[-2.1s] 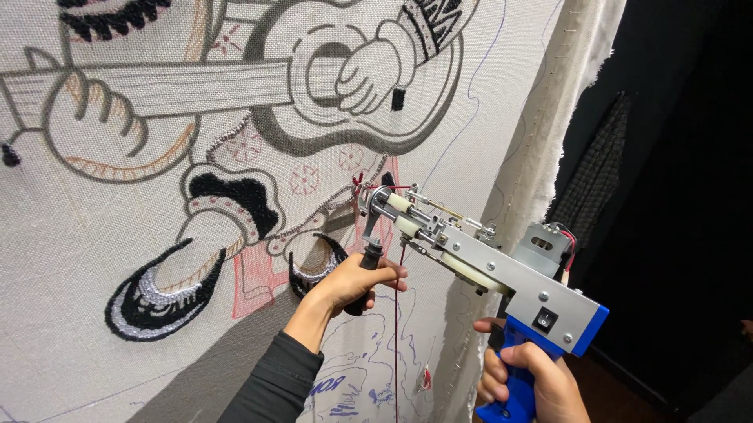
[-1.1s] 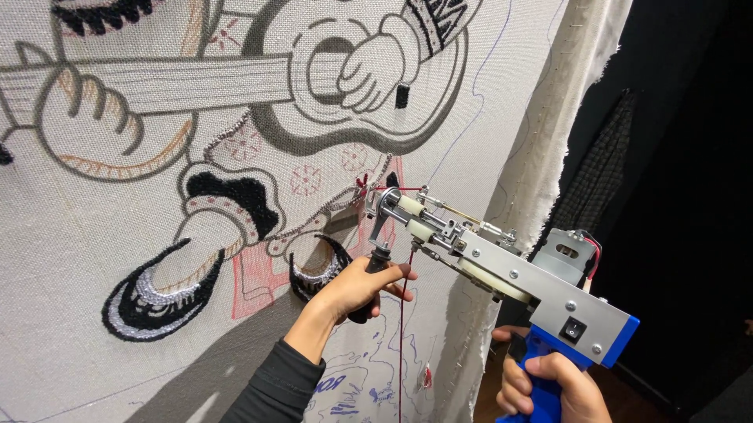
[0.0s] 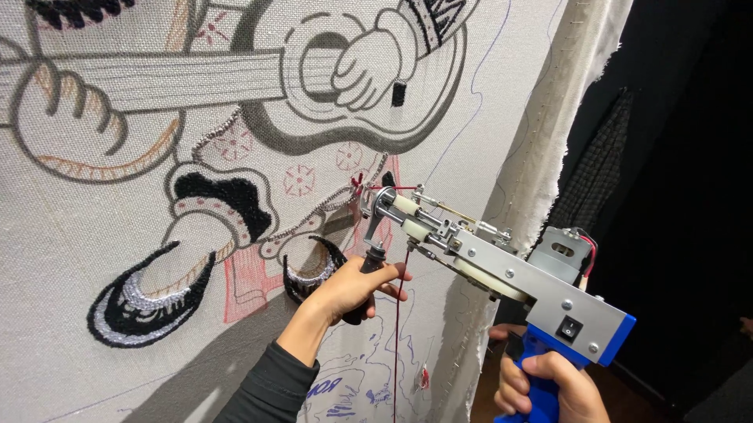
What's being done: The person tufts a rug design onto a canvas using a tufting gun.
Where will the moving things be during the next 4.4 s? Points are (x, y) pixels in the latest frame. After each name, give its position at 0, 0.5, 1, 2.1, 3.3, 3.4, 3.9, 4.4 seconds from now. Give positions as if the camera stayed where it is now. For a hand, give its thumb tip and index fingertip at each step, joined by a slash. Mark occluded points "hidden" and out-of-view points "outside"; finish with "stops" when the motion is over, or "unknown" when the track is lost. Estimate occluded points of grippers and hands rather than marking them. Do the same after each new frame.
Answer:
silver and blue tufting gun: (504, 270) (506, 270) (500, 265) (451, 251) (499, 257) (520, 267) (545, 305) (425, 355)
left hand: (399, 268)/(405, 278) (402, 270)/(407, 282) (399, 265)/(405, 277) (367, 247)/(373, 251) (407, 253)/(406, 238) (421, 266)/(426, 249) (447, 310)/(454, 306) (359, 406)/(371, 398)
right hand: (532, 364)/(495, 337) (538, 363)/(500, 336) (531, 356)/(494, 331) (462, 330)/(444, 319) (525, 352)/(487, 323) (553, 369)/(512, 336) (608, 387)/(560, 365) (515, 371)/(488, 379)

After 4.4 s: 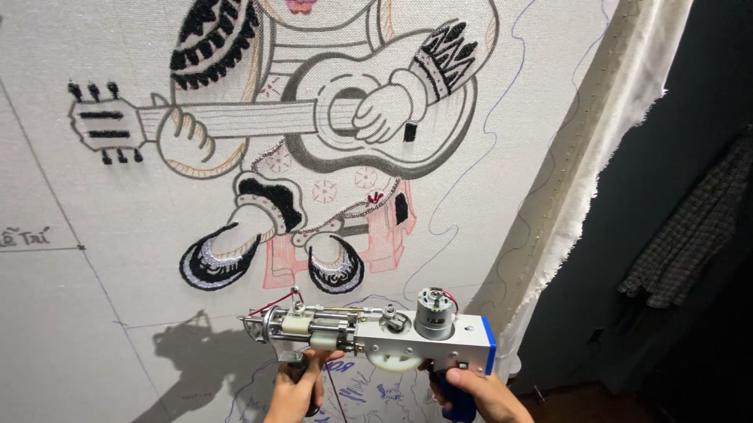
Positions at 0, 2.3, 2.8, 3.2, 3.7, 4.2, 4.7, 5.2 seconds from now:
silver and blue tufting gun: (382, 336) (341, 368) (347, 352) (365, 338) (369, 343) (361, 335) stops
small steel scissors: hidden hidden hidden hidden (441, 208) (419, 224) (413, 216) (418, 216)
left hand: (319, 357)/(334, 356) (303, 400)/(305, 396) (304, 388)/(307, 383) (318, 371)/(324, 371) (319, 369)/(315, 362) (315, 365)/(312, 358) stops

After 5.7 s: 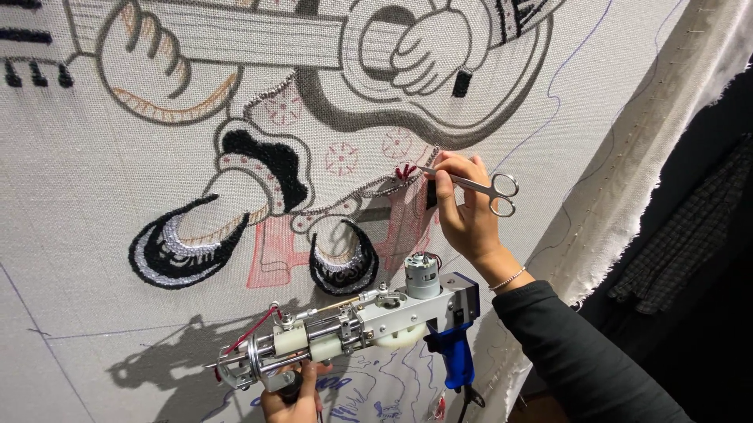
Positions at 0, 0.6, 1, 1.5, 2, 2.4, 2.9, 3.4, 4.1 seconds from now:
small steel scissors: (475, 187) (468, 185) (463, 188) (452, 188) (458, 190) (464, 191) (452, 189) stops
right hand: (437, 175)/(435, 172) (431, 175)/(431, 171) (428, 180)/(428, 173) (419, 182)/(417, 178) (424, 182)/(422, 177) (430, 180)/(427, 176) (419, 182)/(419, 174) stops

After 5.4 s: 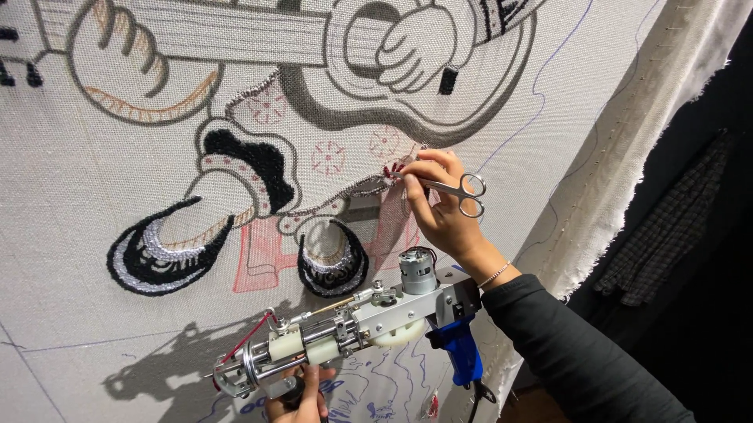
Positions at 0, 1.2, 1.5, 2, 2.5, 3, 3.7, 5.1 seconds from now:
small steel scissors: (447, 188) (436, 185) (447, 185) (428, 189) (442, 187) (448, 185) (434, 184) (439, 187)
right hand: (410, 181)/(406, 176) (398, 180)/(396, 170) (408, 177)/(405, 173) (393, 180)/(393, 169) (404, 177)/(400, 173) (406, 175)/(402, 170) (394, 175)/(393, 170) (401, 175)/(400, 170)

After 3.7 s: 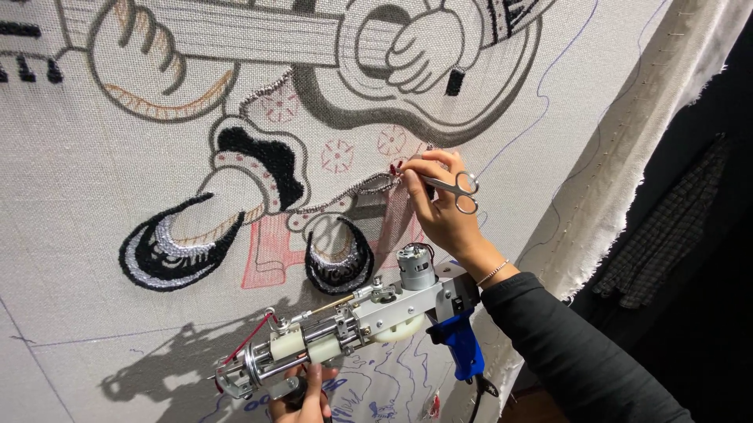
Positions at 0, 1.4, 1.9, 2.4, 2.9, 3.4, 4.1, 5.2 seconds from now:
silver and blue tufting gun: (359, 318) (362, 319) (364, 317) (362, 316) (344, 304) (292, 311) (280, 304) (319, 315)
small steel scissors: (444, 186) (448, 189) (454, 187) (454, 185) (486, 175) (504, 171) (487, 187) (466, 191)
left hand: (318, 365)/(310, 355) (318, 365)/(310, 353) (319, 363)/(318, 356) (319, 362)/(317, 352) (304, 355)/(307, 348) (252, 365)/(253, 352) (246, 370)/(253, 366) (276, 369)/(281, 373)
right hand: (405, 176)/(404, 171) (412, 176)/(411, 172) (418, 177)/(413, 174) (419, 176)/(414, 174) (447, 166)/(445, 162) (465, 167)/(465, 167) (449, 183)/(448, 179) (433, 186)/(434, 182)

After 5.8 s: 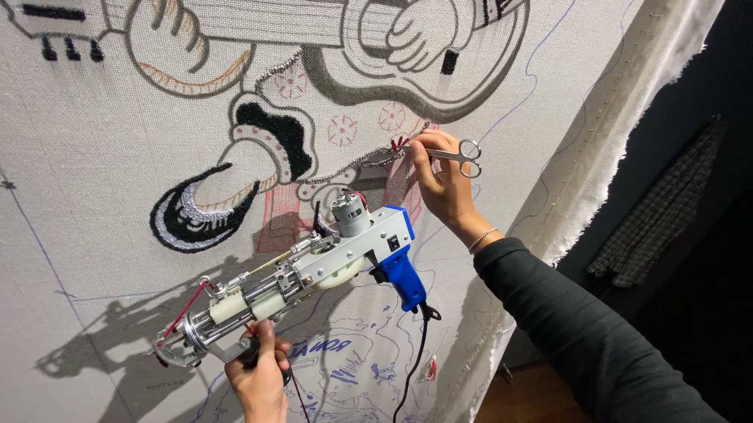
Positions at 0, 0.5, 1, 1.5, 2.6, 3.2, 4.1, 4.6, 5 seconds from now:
small steel scissors: (446, 155) (436, 151) (443, 167) (440, 161) (436, 159) (441, 165) (441, 163) (430, 160) (425, 159)
right hand: (414, 150)/(414, 145) (404, 143)/(407, 138) (410, 154)/(411, 150) (406, 151)/(406, 146) (401, 150)/(402, 144) (406, 152)/(405, 148) (406, 153)/(403, 149) (398, 150)/(399, 142) (392, 151)/(393, 144)

